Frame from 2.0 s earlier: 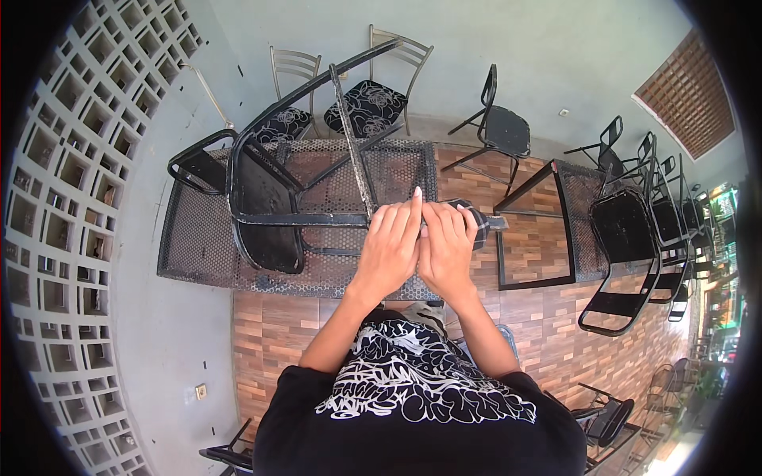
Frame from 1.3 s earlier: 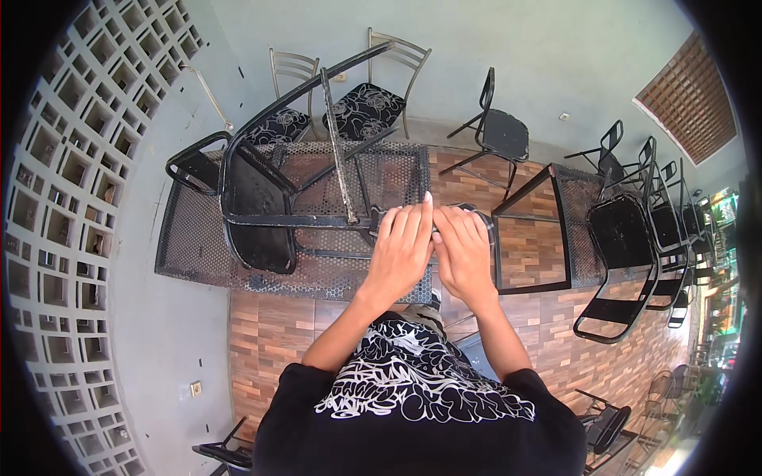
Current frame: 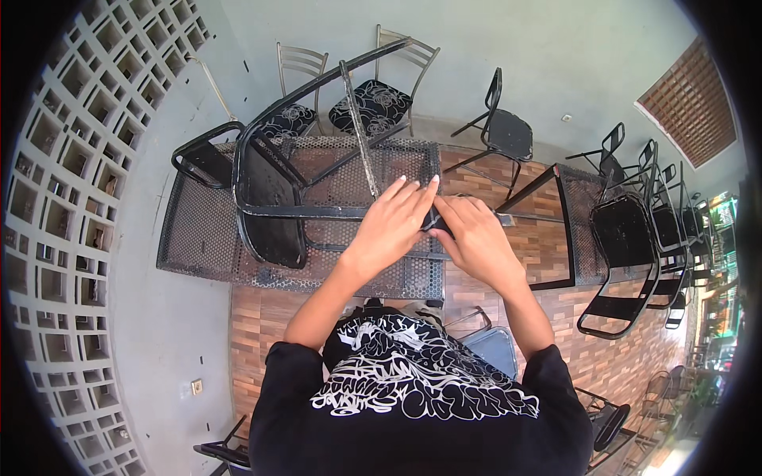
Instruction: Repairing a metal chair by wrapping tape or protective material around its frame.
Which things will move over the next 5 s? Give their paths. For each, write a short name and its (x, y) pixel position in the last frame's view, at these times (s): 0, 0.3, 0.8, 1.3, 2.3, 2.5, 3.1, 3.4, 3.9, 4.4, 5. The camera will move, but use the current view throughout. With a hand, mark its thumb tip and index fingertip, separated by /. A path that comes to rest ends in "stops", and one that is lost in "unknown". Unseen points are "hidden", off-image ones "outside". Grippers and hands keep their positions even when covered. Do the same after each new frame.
left hand: (421, 232)/(432, 177) (425, 231)/(428, 179) (456, 242)/(446, 184) (456, 241)/(460, 189) (414, 227)/(422, 186) (423, 227)/(429, 186) (454, 236)/(456, 190) (446, 237)/(451, 190) (416, 235)/(425, 186) (425, 231)/(429, 187) (446, 234)/(453, 191)
right hand: (436, 234)/(437, 195) (437, 233)/(435, 197) (459, 235)/(458, 200) (469, 238)/(465, 202) (436, 235)/(432, 200) (444, 235)/(439, 201) (472, 242)/(464, 205) (464, 240)/(457, 205) (437, 236)/(429, 203) (443, 238)/(436, 204) (468, 241)/(461, 207)

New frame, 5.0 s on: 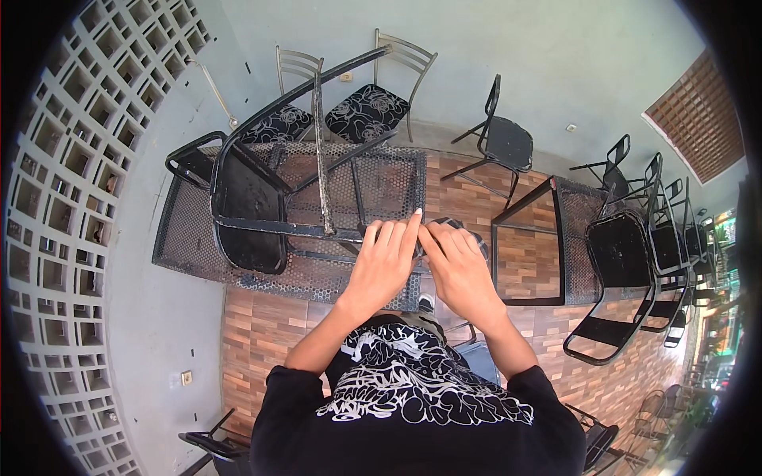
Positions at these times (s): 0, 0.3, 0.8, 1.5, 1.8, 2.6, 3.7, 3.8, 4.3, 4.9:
left hand: (410, 252)/(415, 208) (408, 256)/(408, 204) (367, 252)/(380, 203) (392, 254)/(413, 211) (398, 252)/(416, 208) (371, 252)/(381, 203) (404, 252)/(412, 206) (400, 252)/(409, 206) (372, 252)/(381, 203) (393, 250)/(400, 207)
right hand: (430, 260)/(421, 226) (423, 260)/(413, 224) (394, 254)/(385, 222) (423, 257)/(412, 226) (430, 259)/(415, 227) (395, 255)/(384, 221) (425, 257)/(416, 226) (421, 257)/(412, 226) (392, 256)/(384, 221) (420, 258)/(411, 220)

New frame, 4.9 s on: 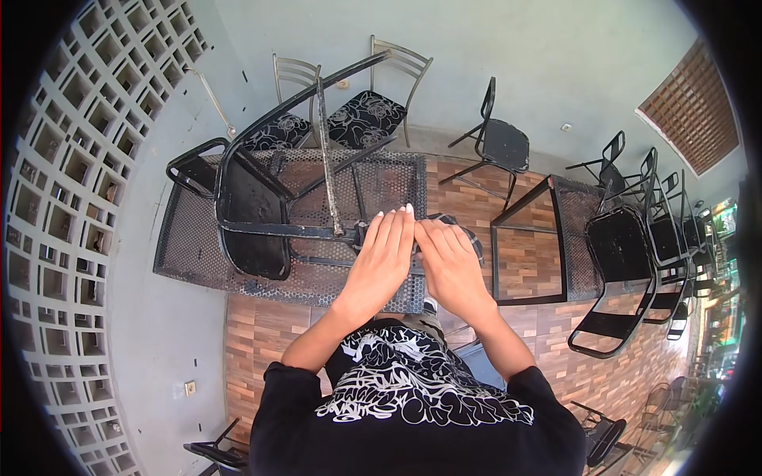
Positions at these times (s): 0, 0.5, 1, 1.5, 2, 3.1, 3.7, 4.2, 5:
left hand: (400, 251)/(406, 208) (406, 255)/(412, 209) (375, 252)/(381, 210) (387, 250)/(390, 210) (422, 260)/(423, 209) (373, 253)/(389, 211) (412, 256)/(425, 214) (395, 256)/(408, 213) (380, 254)/(393, 211)
right hand: (426, 258)/(418, 221) (430, 259)/(423, 223) (400, 254)/(392, 218) (414, 258)/(403, 222) (437, 260)/(430, 226) (406, 257)/(395, 224) (441, 260)/(433, 228) (426, 260)/(415, 227) (413, 259)/(401, 224)

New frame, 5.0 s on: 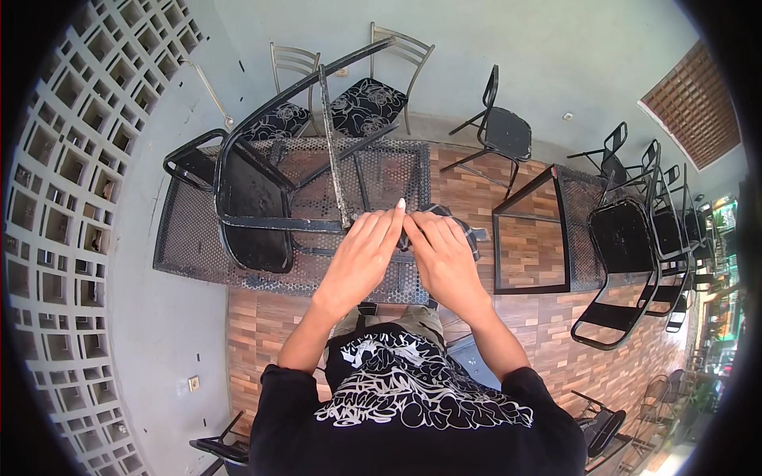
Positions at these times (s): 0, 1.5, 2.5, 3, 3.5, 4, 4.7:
left hand: (387, 246)/(400, 202) (381, 246)/(394, 201) (421, 252)/(431, 203) (389, 248)/(401, 200) (384, 244)/(398, 201) (417, 246)/(431, 202) (383, 249)/(394, 202)
right hand: (421, 251)/(408, 216) (412, 248)/(400, 216) (444, 253)/(434, 219) (415, 250)/(405, 216) (416, 250)/(405, 218) (446, 255)/(437, 220) (411, 250)/(400, 217)

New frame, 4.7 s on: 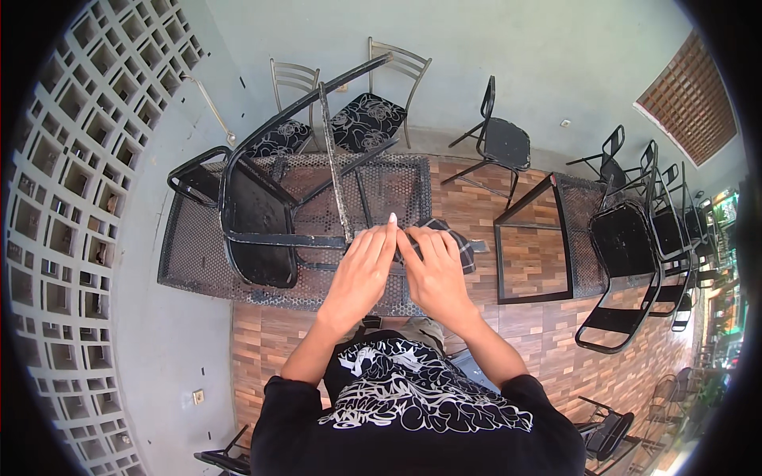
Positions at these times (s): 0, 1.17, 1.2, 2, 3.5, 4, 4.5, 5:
left hand: (386, 263)/(396, 217) (418, 262)/(430, 218) (418, 262)/(430, 218) (380, 258)/(393, 212) (384, 260)/(392, 214) (389, 261)/(396, 215) (412, 260)/(422, 216) (411, 262)/(423, 218)
right hand: (413, 263)/(402, 231) (447, 265)/(437, 234) (447, 266)/(437, 234) (409, 259)/(399, 229) (410, 260)/(398, 227) (413, 262)/(402, 229) (440, 263)/(435, 225) (436, 262)/(432, 229)

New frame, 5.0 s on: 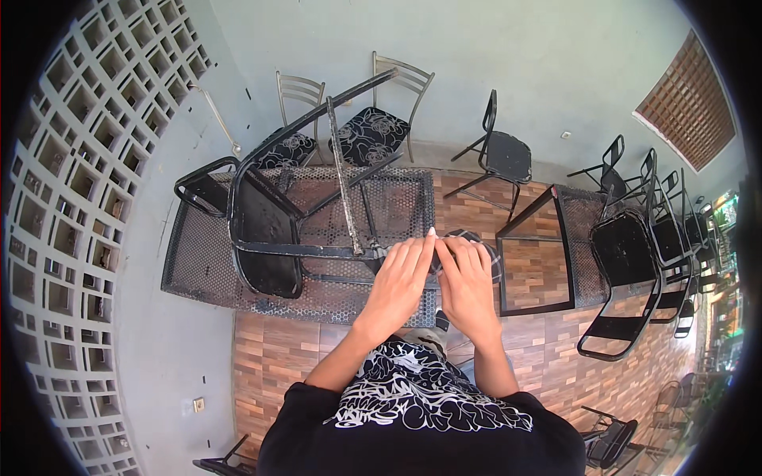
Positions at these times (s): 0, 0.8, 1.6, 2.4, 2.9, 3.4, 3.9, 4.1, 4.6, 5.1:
left hand: (416, 273)/(429, 230) (404, 272)/(417, 229) (406, 271)/(415, 226) (410, 270)/(421, 230) (418, 273)/(428, 232) (395, 272)/(402, 230) (410, 270)/(417, 230) (421, 271)/(430, 230) (422, 278)/(430, 231) (394, 272)/(402, 229)
right hand: (441, 273)/(437, 240) (430, 273)/(423, 240) (430, 271)/(422, 240) (440, 270)/(433, 237) (443, 273)/(438, 240) (418, 271)/(410, 238) (436, 273)/(428, 238) (447, 273)/(440, 239) (444, 279)/(438, 241) (416, 273)/(408, 237)

